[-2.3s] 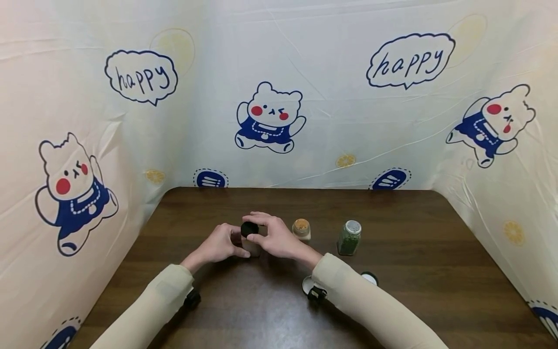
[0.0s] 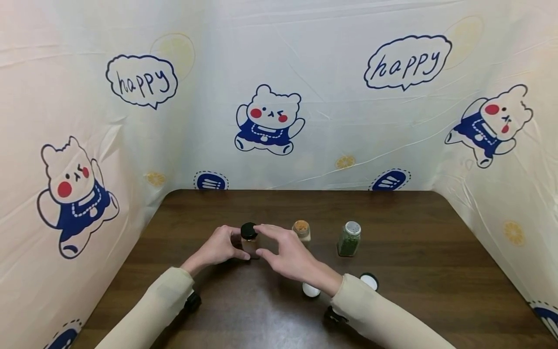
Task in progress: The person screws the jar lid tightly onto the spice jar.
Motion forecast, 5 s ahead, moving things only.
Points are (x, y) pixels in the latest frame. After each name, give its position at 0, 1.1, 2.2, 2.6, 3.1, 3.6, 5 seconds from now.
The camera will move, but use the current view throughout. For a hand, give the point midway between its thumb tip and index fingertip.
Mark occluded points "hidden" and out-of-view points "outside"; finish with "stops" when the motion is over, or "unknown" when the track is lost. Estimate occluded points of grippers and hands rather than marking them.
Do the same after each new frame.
left hand: (243, 251) (227, 244) (260, 266) (271, 271) (276, 269) (277, 266) (284, 248)
right hand: (246, 240) (262, 255) (278, 263) (282, 265) (287, 266) (290, 268) (299, 278)

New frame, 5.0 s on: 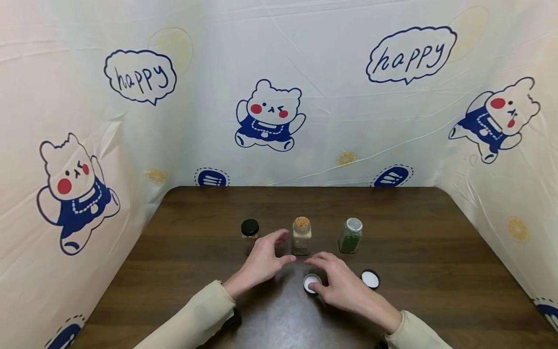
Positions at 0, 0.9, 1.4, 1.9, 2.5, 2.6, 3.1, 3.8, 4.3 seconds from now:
right hand: (300, 274) (301, 277) (301, 276) (301, 279) (299, 283) (299, 283) (298, 284) (298, 287) (300, 289)

